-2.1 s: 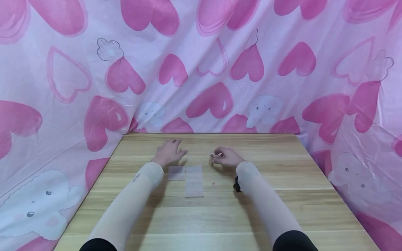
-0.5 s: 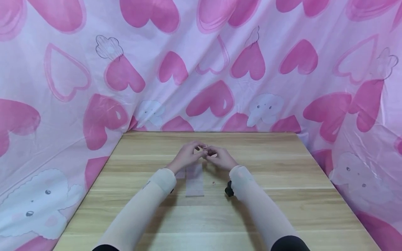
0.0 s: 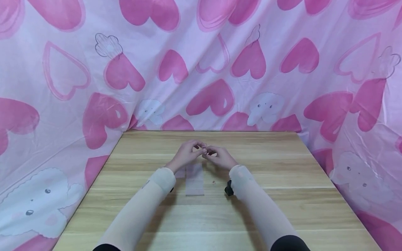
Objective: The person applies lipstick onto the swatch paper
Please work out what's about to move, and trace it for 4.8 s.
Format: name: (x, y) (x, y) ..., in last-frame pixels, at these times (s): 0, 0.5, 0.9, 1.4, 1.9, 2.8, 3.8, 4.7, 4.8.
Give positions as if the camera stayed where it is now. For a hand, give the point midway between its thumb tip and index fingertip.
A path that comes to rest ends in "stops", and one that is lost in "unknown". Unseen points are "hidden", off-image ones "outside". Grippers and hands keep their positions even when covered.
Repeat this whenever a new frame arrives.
clear lipstick cap: (204, 147) (205, 147) (205, 146) (203, 139) (203, 142) (205, 152) (206, 151) hidden hidden
left hand: (206, 149) (207, 148) (207, 148) (204, 139) (205, 143) (205, 153) (203, 150) (207, 147) (207, 147)

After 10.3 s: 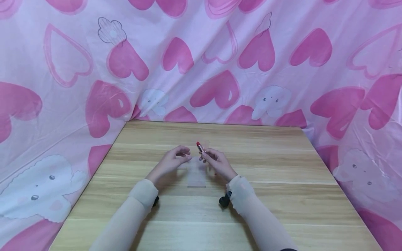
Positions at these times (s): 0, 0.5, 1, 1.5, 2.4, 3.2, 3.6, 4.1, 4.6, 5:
rose-gold tube of red lipstick: (201, 149) (201, 149) (200, 150) (197, 152) (191, 157) (190, 155) (190, 155) (189, 156) (189, 159) (188, 160)
left hand: (191, 154) (181, 155) (176, 161) stops
right hand: (202, 154) (202, 154) (201, 155) (198, 157) (191, 160) (190, 155) (190, 156) (190, 157) (188, 159) (188, 161)

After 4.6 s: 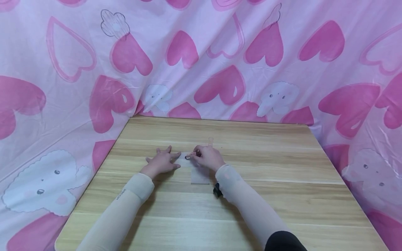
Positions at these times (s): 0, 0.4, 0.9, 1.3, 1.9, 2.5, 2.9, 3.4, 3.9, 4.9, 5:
rose-gold tube of red lipstick: (192, 156) (191, 158) (190, 160) (190, 161) (192, 159) (203, 146) (205, 146) (206, 146) (208, 148) stops
right hand: (192, 157) (191, 158) (190, 160) (190, 161) (193, 159) (206, 146) (207, 147) (208, 147) (210, 148) (208, 151) (208, 151)

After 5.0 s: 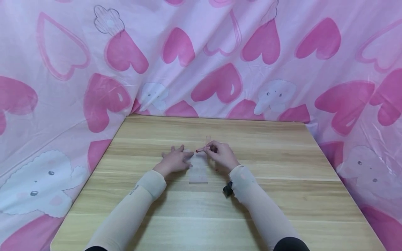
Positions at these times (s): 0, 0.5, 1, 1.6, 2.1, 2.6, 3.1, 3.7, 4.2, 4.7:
rose-gold tube of red lipstick: (203, 149) (203, 151) (205, 152) (204, 154) (204, 155) (202, 157) (202, 159) (202, 158) (203, 154) (202, 152)
right hand: (205, 150) (204, 151) (206, 152) (205, 156) (204, 157) (203, 158) (203, 159) (203, 159) (204, 155) (203, 154)

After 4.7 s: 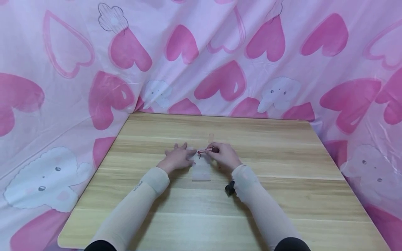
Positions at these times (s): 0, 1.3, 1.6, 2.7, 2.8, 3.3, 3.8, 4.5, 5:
rose-gold tube of red lipstick: (205, 151) (206, 150) (207, 151) (210, 163) (210, 163) (209, 164) (208, 166) stops
left hand: (196, 157) (194, 156) (193, 156) (198, 173) (198, 173) unknown
right hand: (206, 152) (207, 152) (208, 152) (211, 165) (210, 166) (211, 166) (210, 167) (209, 168) (209, 170)

